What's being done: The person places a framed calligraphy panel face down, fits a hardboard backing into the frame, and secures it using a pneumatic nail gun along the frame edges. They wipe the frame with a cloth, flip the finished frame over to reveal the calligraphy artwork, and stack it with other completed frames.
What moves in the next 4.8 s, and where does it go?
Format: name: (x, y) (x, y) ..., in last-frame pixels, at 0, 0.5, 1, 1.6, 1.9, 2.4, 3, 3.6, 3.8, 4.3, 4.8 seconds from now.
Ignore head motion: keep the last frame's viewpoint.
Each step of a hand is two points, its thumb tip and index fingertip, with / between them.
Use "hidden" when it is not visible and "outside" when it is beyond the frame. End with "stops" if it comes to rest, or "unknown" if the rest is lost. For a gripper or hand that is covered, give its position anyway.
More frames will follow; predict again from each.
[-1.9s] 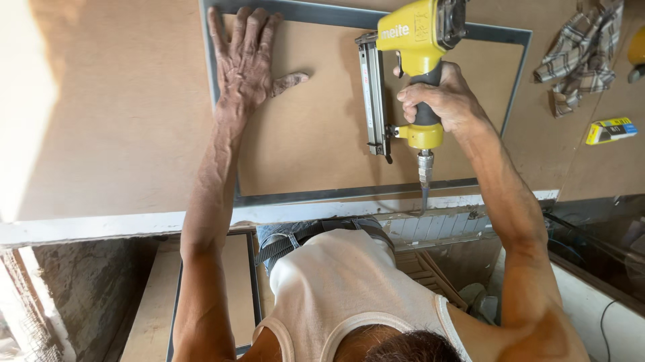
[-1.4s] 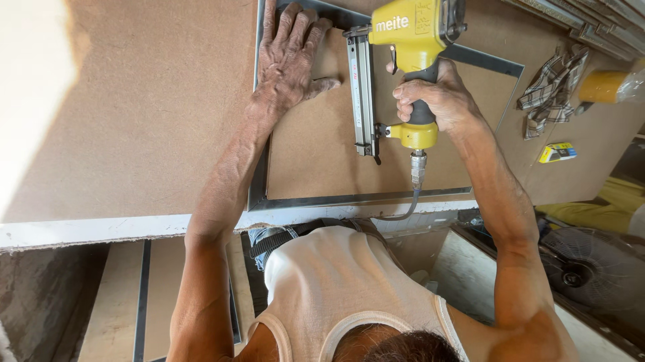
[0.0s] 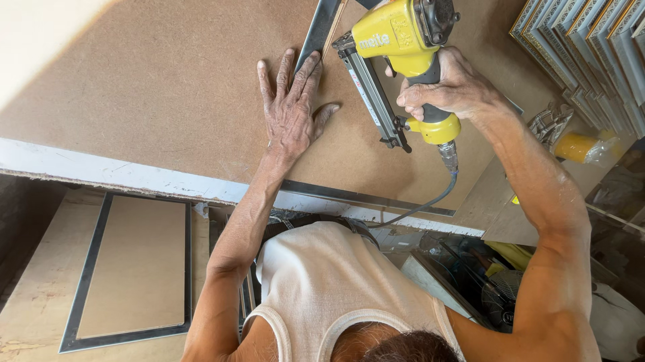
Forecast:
yellow pneumatic nail gun: (408, 64) (402, 93) (349, 168) (347, 176) (403, 224) (407, 249) (385, 231) (379, 229) (392, 242) (412, 254) (447, 237)
left hand: (342, 109)/(320, 60) (336, 116)/(311, 70) (307, 160)/(290, 133) (307, 155)/(291, 128) (305, 172)/(280, 122) (314, 140)/(314, 121) (301, 174)/(352, 143) (299, 176)/(355, 139) unknown
right hand: (401, 100)/(394, 74) (400, 122)/(390, 93) (365, 179)/(356, 154) (361, 184)/(354, 156) (393, 218)/(387, 188) (380, 254)/(378, 241) (360, 242)/(359, 223) (358, 240)/(357, 219) (367, 249)/(370, 228) (383, 266)/(385, 260) (407, 249)/(408, 235)

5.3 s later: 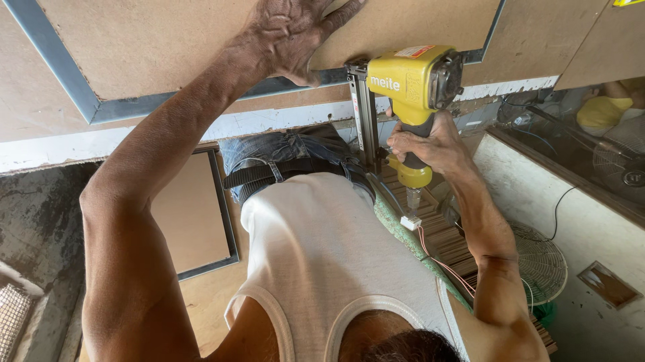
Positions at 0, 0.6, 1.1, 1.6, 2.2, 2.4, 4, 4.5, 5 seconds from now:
yellow pneumatic nail gun: (406, 106) (504, 102) (511, 94) (556, 41) (581, 11) stops
picture frame with hardboard backing: (252, 28) (252, 28) (252, 28) (252, 28) outside outside hidden hidden hidden
left hand: (309, 87)/outside (393, 71)/(443, 2) (392, 69)/(438, 6) (403, 40)/outside outside outside unknown
right hand: (390, 141)/(388, 116) (472, 127)/(472, 103) (474, 124)/(471, 102) (539, 54)/(532, 34) outside (566, 9)/outside unknown

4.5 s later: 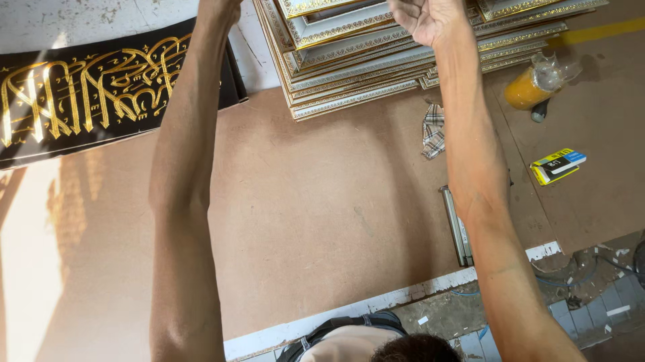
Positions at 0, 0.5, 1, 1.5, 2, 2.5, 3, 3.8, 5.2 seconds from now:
dark picture frame with glass pane: hidden hidden outside outside outside outside outside outside (271, 248)

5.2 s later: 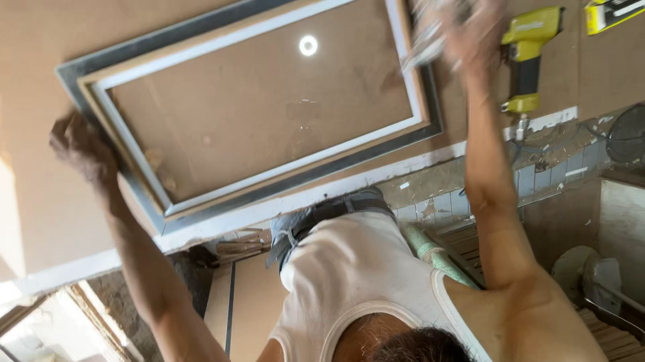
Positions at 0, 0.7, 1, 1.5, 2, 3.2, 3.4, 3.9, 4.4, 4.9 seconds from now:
plaid cloth: hidden (252, 93) (259, 128) (362, 71) (161, 137) (152, 158) (178, 137) outside outside outside
left hand: (84, 117)/(83, 106) (100, 107)/(90, 93) (84, 112)/(78, 99) (90, 119)/(85, 106) (107, 115)/(99, 100) unknown

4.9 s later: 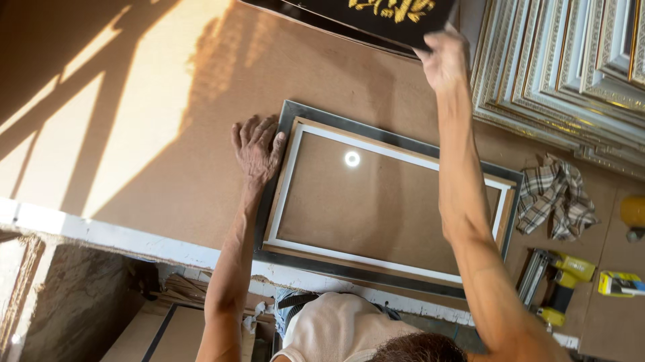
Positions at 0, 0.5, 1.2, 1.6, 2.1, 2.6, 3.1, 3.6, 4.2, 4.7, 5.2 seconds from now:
black and gold calligraphy panel with hardboard back: (358, 12) (370, 165) (349, 173) (363, 201) (365, 207) (361, 212) (362, 210) (385, 216) (388, 208) stops
left hand: (285, 130)/(277, 118) (212, 131)/(239, 119) (212, 133)/(218, 135) (238, 218)/(235, 206) (251, 225)/(235, 216) (256, 254)/(232, 214) (250, 256)/(232, 213) (279, 233)/(257, 189) (387, 227)/(382, 181) (368, 276)/(381, 242) (341, 188)/(316, 152)
right hand: (430, 35)/(434, 22) (486, 225)/(466, 207) (453, 263)/(459, 253) (483, 246)/(497, 232) (478, 235)/(495, 221) (470, 264)/(484, 248) (463, 296)/(480, 278) (459, 280)/(485, 252) (381, 174)/(409, 148) (385, 170)/(408, 146) (440, 255)/(464, 242)

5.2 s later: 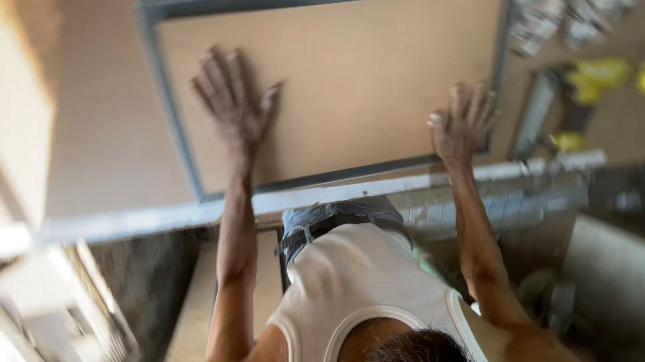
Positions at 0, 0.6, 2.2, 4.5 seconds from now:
yellow pneumatic nail gun: (574, 103) (574, 103) (574, 103) (524, 150)
left hand: (278, 86)/(230, 53) (450, 26)/outside (446, 57)/(434, 12) unknown
right hand: (430, 115)/(455, 88) (440, 158)/(459, 131) (448, 115)/(470, 107) (540, 168)/(533, 140)

